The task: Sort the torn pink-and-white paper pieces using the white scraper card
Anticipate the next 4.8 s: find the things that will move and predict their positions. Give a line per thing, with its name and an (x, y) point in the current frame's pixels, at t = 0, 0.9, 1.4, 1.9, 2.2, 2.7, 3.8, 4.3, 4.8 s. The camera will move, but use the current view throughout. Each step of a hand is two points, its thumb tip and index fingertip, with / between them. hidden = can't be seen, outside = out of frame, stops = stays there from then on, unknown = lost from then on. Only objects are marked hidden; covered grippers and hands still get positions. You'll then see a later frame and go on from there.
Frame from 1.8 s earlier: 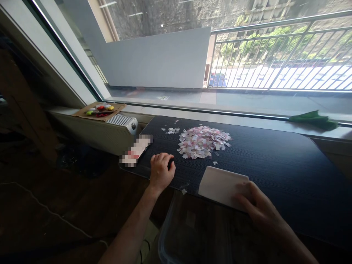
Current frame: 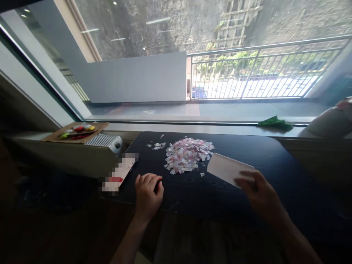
white scraper card: (230, 170) (253, 188) (260, 192) (268, 208) (273, 213) (276, 209) (238, 188) (236, 192) (250, 207)
small torn paper piece: (202, 174) (232, 198) (239, 204) (247, 223) (247, 226) (247, 223) (217, 203) (220, 212) hidden
right hand: (237, 179)/(237, 175) (267, 193)/(265, 189) (274, 201)/(276, 200) (285, 220)/(286, 217) (292, 225)/(293, 223) (295, 221)/(298, 223) (250, 194)/(252, 192) (251, 198)/(253, 197) (267, 216)/(270, 215)

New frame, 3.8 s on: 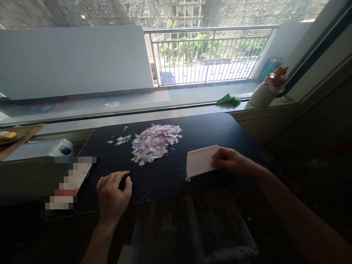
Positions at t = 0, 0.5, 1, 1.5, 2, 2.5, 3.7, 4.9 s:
white scraper card: (202, 161) (201, 164) (212, 173) (187, 143) (181, 153) (180, 166) (180, 180) (174, 150)
right hand: (211, 163)/(213, 160) (212, 166)/(214, 164) (223, 176)/(225, 174) (192, 148)/(193, 146) (188, 157)/(187, 155) (186, 168)/(186, 167) (189, 182)/(189, 182) (182, 155)/(181, 154)

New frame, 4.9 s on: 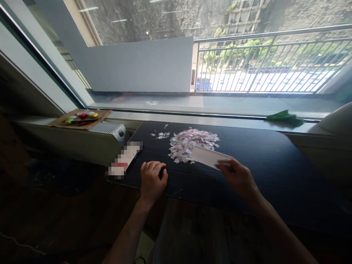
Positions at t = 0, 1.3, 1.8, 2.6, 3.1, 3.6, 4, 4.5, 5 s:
white scraper card: (211, 158) (249, 172) (255, 175) (260, 180) (269, 184) (267, 185) (260, 190) (269, 182) (267, 181)
right hand: (220, 166)/(218, 164) (253, 181)/(252, 180) (270, 188)/(270, 187) (273, 191)/(270, 191) (284, 194)/(282, 196) (284, 199)/(281, 199) (280, 202)/(276, 201) (281, 193)/(280, 193) (279, 195)/(278, 195)

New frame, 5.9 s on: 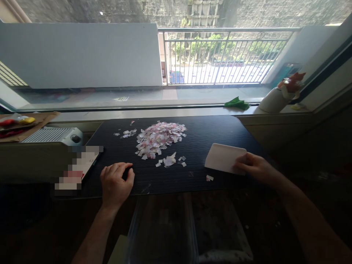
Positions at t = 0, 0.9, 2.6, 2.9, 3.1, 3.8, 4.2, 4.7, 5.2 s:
white scraper card: (225, 158) (226, 177) (209, 162) (205, 165) (205, 160) (203, 153) (206, 163) (196, 176) (202, 160)
right hand: (234, 163)/(235, 161) (238, 181)/(241, 181) (215, 170)/(216, 168) (214, 168)/(215, 166) (212, 166)/(213, 165) (208, 160)/(212, 160) (212, 168)/(214, 168) (204, 180)/(202, 177) (209, 164)/(210, 163)

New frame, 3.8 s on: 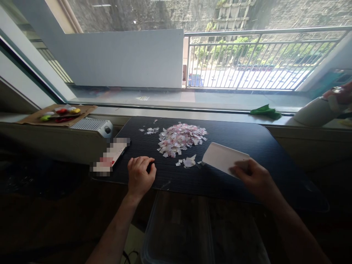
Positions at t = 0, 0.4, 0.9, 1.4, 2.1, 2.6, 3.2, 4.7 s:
white scraper card: (225, 160) (227, 171) (216, 182) (223, 167) (211, 183) (219, 162) (230, 164) (247, 168)
right hand: (231, 168)/(234, 169) (235, 178)/(236, 178) (225, 188)/(222, 184) (231, 173)/(232, 172) (220, 187)/(219, 185) (227, 172)/(229, 170) (235, 173)/(237, 171) (256, 174)/(258, 175)

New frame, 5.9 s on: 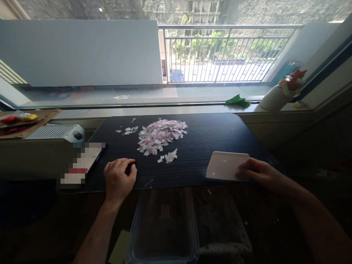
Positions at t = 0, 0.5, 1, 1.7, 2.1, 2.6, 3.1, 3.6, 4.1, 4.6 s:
white scraper card: (228, 166) (227, 165) (192, 153) (203, 159) (196, 161) (197, 162) (189, 170) (184, 172) (189, 174) (201, 163)
right hand: (238, 169)/(240, 172) (239, 170)/(239, 173) (199, 159)/(199, 156) (210, 166)/(210, 165) (205, 165)/(204, 166) (207, 167)/(206, 169) (201, 173)/(200, 177) (195, 174)/(194, 177) (202, 176)/(201, 178) (209, 169)/(208, 171)

